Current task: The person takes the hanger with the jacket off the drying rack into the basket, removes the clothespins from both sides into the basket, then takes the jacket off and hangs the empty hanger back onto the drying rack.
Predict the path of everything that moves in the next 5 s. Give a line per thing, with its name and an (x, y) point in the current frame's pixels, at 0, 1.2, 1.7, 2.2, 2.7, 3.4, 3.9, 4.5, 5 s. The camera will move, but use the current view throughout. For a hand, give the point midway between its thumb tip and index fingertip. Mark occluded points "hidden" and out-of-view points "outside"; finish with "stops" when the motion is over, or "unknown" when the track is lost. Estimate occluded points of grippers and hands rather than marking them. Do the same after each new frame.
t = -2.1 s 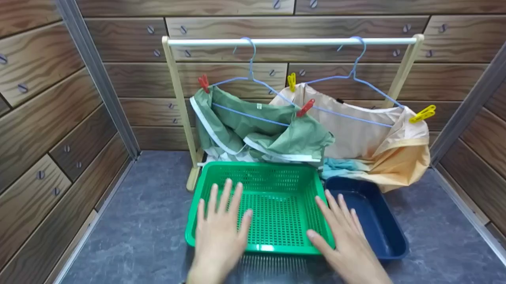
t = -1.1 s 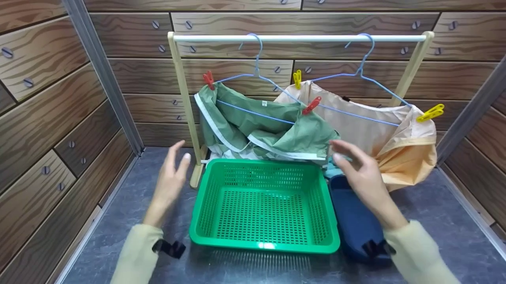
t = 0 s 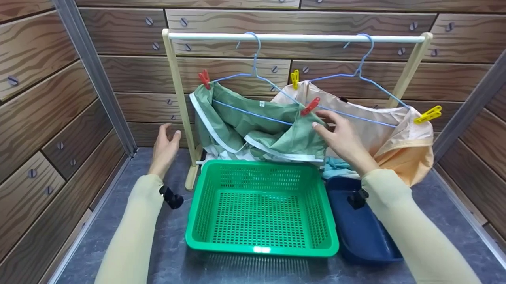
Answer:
red clothespin: (311, 106) (311, 106) (311, 106) (311, 106) (311, 106) (311, 106) (311, 106) (313, 102) (317, 97)
left hand: (185, 131) (197, 124) (197, 130) stops
right hand: (319, 122) (316, 124) (316, 125) (315, 124) (312, 122) (310, 122) (311, 121) (311, 117) (316, 111)

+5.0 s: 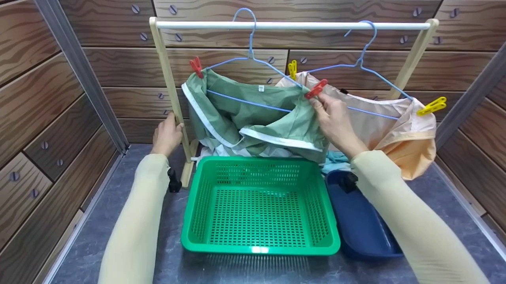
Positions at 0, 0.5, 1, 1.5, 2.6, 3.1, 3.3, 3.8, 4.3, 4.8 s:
green and white jacket: (259, 118) (261, 115) (264, 111) (267, 108) (276, 114) (277, 127) (278, 132) (280, 140) (277, 144) (275, 151)
blue wire hanger: (251, 58) (256, 50) (260, 42) (262, 31) (275, 33) (273, 49) (275, 57) (278, 71) (276, 76) (271, 85)
red clothespin: (316, 89) (323, 83) (332, 76) (345, 67) (380, 70) (385, 83) (386, 89) (386, 104) (382, 108) (375, 112)
red clothespin: (196, 67) (198, 59) (197, 53) (190, 46) (184, 53) (177, 72) (176, 80) (179, 92) (179, 97) (175, 110)
right hand: (315, 104) (321, 98) (329, 94) (338, 87) (368, 93) (373, 105) (374, 113) (375, 126) (370, 128) (366, 132)

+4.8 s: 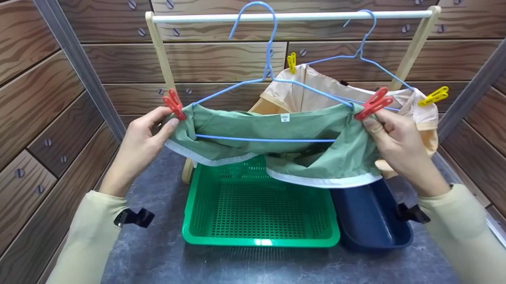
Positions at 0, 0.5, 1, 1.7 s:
red clothespin: (373, 104) (371, 108) (384, 97) hidden
left hand: (190, 121) (188, 131) (182, 127) unknown

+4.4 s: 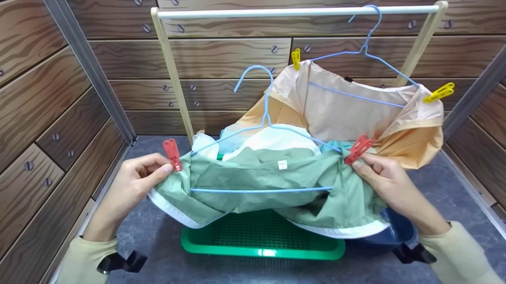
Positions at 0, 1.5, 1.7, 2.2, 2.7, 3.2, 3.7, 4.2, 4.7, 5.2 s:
green and white jacket: (267, 183) (270, 193) stops
blue wire hanger: (266, 125) (269, 159) (267, 165) (266, 172) (267, 169) (264, 168) (263, 170) stops
red clothespin: (359, 150) (347, 184) (346, 189) (344, 192) (345, 191) (345, 191) stops
red clothespin: (172, 155) (192, 181) (196, 186) (198, 191) (194, 188) (191, 187) (188, 188) (185, 188) (183, 189) (181, 190)
left hand: (184, 172) (203, 197) (206, 202) (211, 206) (203, 207) (201, 207) (199, 206) (200, 198) stops
right hand: (354, 165) (343, 195) (342, 201) (341, 204) (342, 202) (343, 203) (344, 207) (346, 210) (347, 208) (354, 194)

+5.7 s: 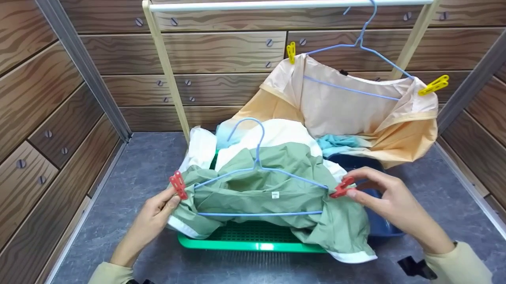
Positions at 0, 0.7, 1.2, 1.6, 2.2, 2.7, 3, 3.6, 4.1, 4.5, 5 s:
red clothespin: (342, 188) (342, 189) (343, 189) (343, 191) (347, 189) (362, 182) (371, 177) (375, 175) (370, 183) (367, 191) (366, 200)
right hand: (350, 188) (350, 189) (350, 190) (350, 192) (357, 190) (372, 183) (383, 179) (378, 178) (371, 186) (369, 190) (370, 186)

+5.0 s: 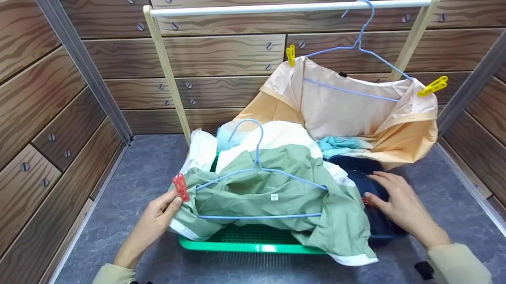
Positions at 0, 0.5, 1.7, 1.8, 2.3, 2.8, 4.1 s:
right hand: (370, 188) (361, 182) (337, 200) (337, 200) (337, 201) (341, 201) (346, 196)

